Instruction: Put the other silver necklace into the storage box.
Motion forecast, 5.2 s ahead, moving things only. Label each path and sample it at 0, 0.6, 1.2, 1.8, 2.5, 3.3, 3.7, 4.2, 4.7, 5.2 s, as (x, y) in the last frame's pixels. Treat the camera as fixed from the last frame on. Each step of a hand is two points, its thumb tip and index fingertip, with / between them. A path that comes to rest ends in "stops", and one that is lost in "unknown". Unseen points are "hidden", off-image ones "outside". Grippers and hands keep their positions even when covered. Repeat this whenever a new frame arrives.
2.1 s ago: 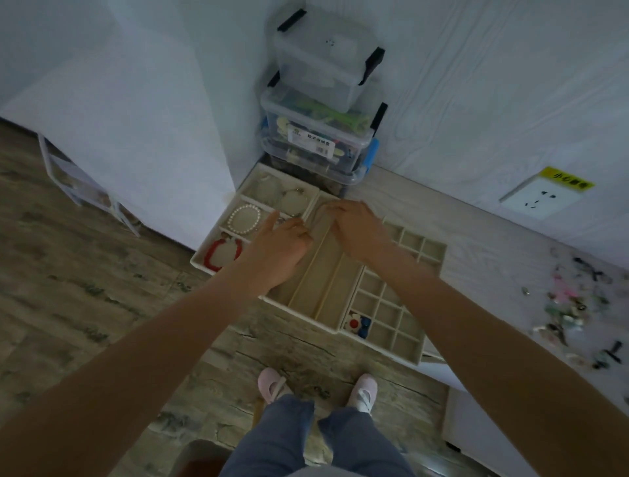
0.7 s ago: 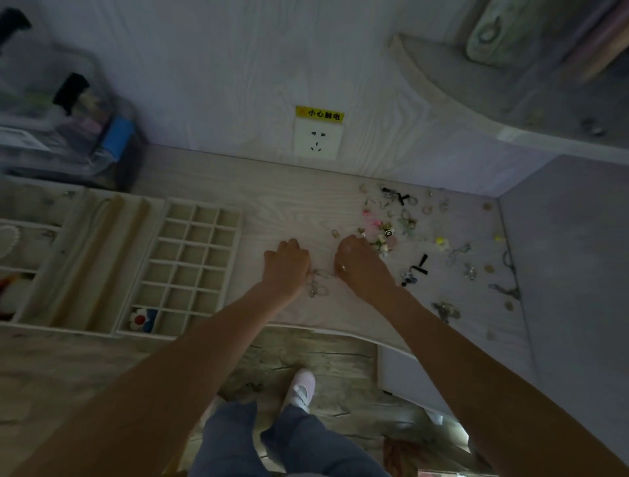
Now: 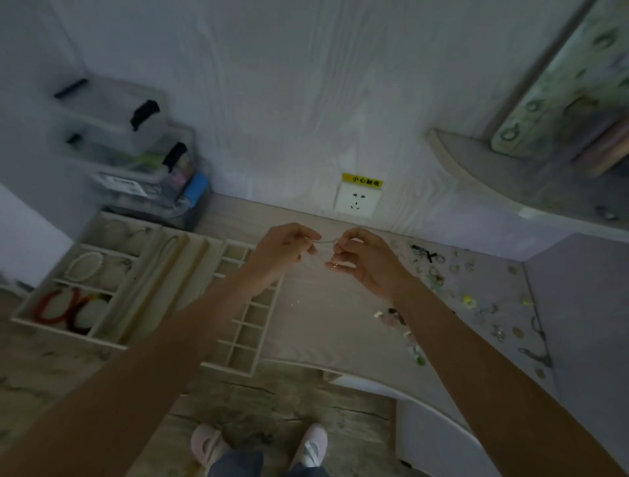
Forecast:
thin silver necklace: (325, 243) (217, 275) (111, 236) (95, 246) (113, 248) (141, 264) (144, 265) (142, 269) (138, 275) (139, 278)
left hand: (307, 238)/(319, 236) (205, 216)/(207, 207) (115, 244)/(138, 229) (95, 256)/(100, 248) (84, 252)/(78, 265) (122, 296)/(118, 298) (120, 293)/(116, 300) (121, 299)/(116, 306) (114, 314)/(107, 313) (102, 321)/(109, 313)
right hand: (336, 244)/(341, 243) (212, 218)/(213, 225) (100, 211)/(98, 219) (125, 224)/(120, 227) (173, 237)/(168, 242) (170, 233)/(178, 236) (167, 243)/(175, 244) (173, 243)/(179, 244) stops

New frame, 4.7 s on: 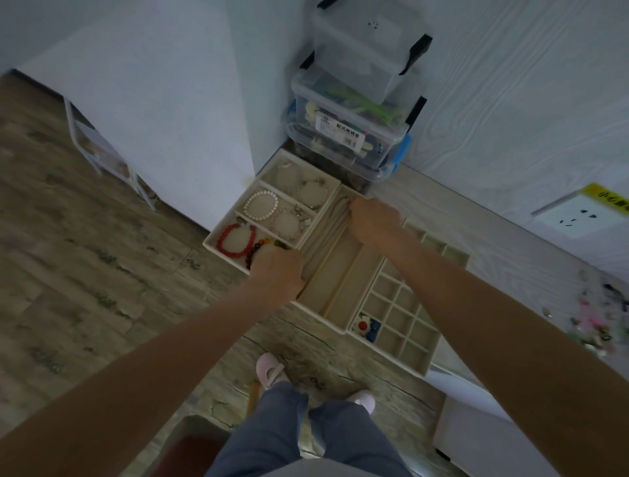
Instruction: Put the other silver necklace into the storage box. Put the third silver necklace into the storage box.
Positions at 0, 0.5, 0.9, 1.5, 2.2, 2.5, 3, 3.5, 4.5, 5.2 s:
silver necklace with pendant: hidden hidden hidden hidden outside outside outside outside outside (501, 265)
left hand: (299, 271)/(289, 267) (285, 273)/(287, 265) (299, 258)/(303, 246) (325, 237)/(316, 229) (558, 308)/(561, 290) (602, 359)/(628, 336) (626, 335)/(628, 318) (612, 366)/outside outside (601, 266)/(602, 260)
right hand: (354, 211)/(355, 208) (356, 213)/(355, 211) (356, 210)/(355, 211) (366, 201)/(362, 194) (608, 349)/(606, 321) outside outside outside outside (623, 237)/outside

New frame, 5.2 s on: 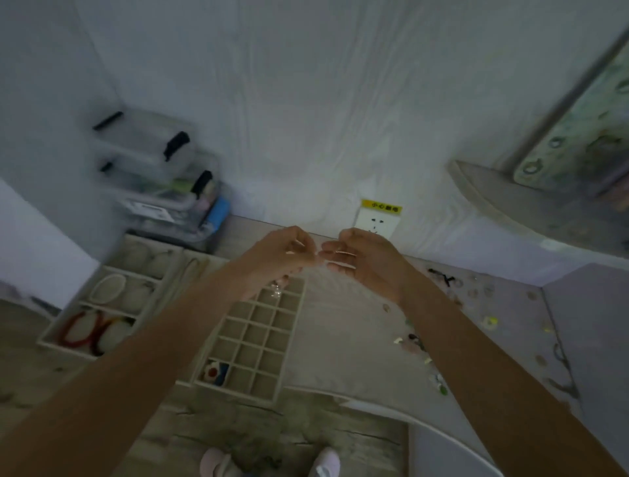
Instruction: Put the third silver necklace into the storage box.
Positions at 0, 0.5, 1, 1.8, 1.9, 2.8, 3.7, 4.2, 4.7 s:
silver necklace with pendant: (283, 279) (201, 251) (168, 272) (185, 286) (187, 291) (192, 300) (190, 301) (190, 303) (188, 311)
left hand: (320, 259)/(316, 255) (201, 239)/(203, 244) (148, 273)/(139, 284) (140, 314)/(138, 332) (147, 318)/(140, 337) (157, 332)/(145, 342) (160, 332)/(145, 344) (141, 350)/(145, 346) (154, 344)/(171, 323)
right hand: (338, 234)/(340, 239) (250, 233)/(249, 238) (221, 245)/(219, 234) (214, 255)/(208, 256) (213, 256)/(207, 258) (209, 258)/(211, 259) (206, 271)/(199, 264) (211, 273)/(203, 266) (208, 273)/(205, 266)

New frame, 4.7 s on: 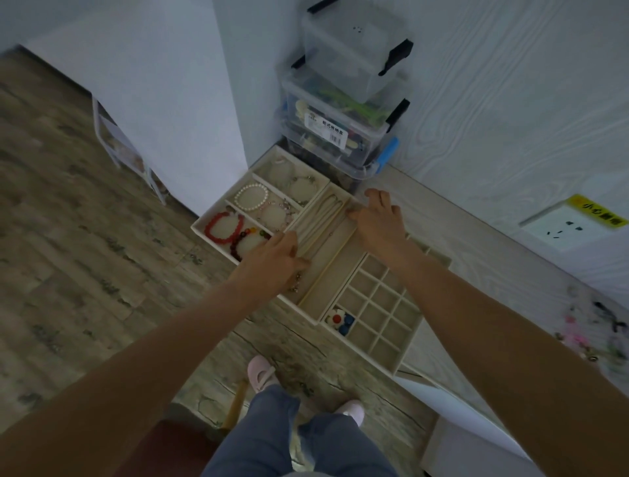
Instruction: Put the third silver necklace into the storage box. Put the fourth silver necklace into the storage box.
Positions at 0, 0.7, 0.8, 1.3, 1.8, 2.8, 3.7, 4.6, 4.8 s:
left hand: (295, 271)/(312, 256) (298, 268)/(316, 248) (299, 267)/(318, 246) (299, 271)/(312, 250) (297, 268)/(311, 251) (571, 331)/(571, 321) outside outside outside
right hand: (355, 218)/(350, 208) (361, 223)/(349, 207) (363, 224)/(349, 205) (363, 226)/(348, 205) (363, 227)/(346, 205) (613, 388)/(611, 356) outside outside outside

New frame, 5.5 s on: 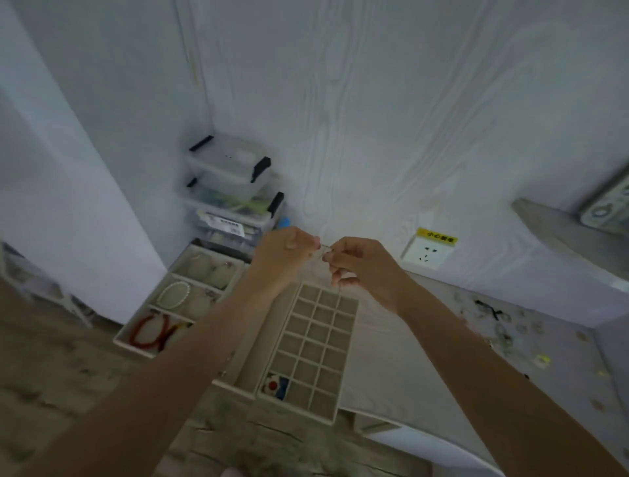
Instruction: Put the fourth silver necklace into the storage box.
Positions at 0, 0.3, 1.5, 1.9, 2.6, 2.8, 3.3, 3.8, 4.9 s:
dark silver chain necklace: (327, 251) (300, 257) (260, 278) (241, 287) (244, 297) (241, 303) (238, 308) (239, 310) (246, 322)
left hand: (316, 239)/(319, 243) (302, 252)/(309, 248) (236, 265)/(250, 266) (221, 261)/(233, 259) (213, 322)/(214, 322) (211, 330)/(212, 328) (210, 343)/(215, 348) (214, 350)/(217, 352) (221, 357)/(220, 349)
right hand: (323, 260)/(328, 262) (304, 263)/(302, 262) (287, 283)/(280, 283) (267, 304)/(273, 314) (289, 278)/(288, 276) (277, 281)/(280, 279) (265, 270)/(272, 274) (270, 270)/(269, 278) (272, 280)/(272, 287)

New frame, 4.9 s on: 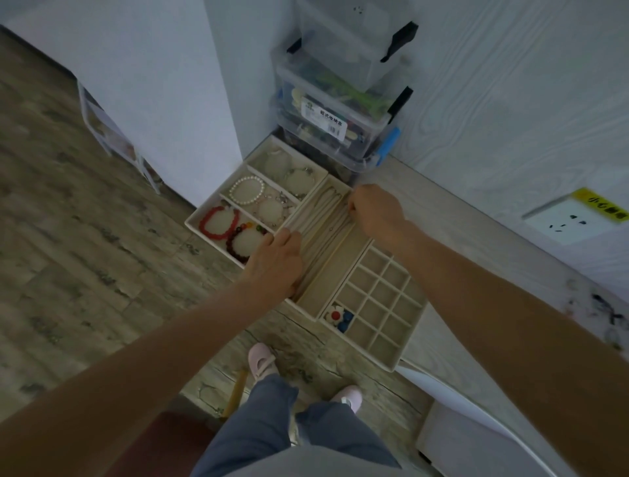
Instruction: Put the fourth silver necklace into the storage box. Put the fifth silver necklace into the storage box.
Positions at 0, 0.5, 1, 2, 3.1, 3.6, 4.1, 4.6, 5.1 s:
silver necklace with dark pendant: hidden hidden hidden hidden (561, 365) (560, 370) outside outside (590, 311)
left hand: (291, 272)/(290, 263) (280, 297)/(305, 268) (298, 278)/(323, 250) (329, 239)/(356, 223) (560, 365)/(563, 337) (550, 376)/(561, 371) outside outside (610, 301)/(608, 305)
right hand: (359, 204)/(356, 211) (372, 216)/(349, 204) (366, 213)/(350, 204) (390, 222)/(376, 208) (601, 392)/(607, 359) (601, 391)/(605, 359) (615, 367)/(611, 335) outside outside

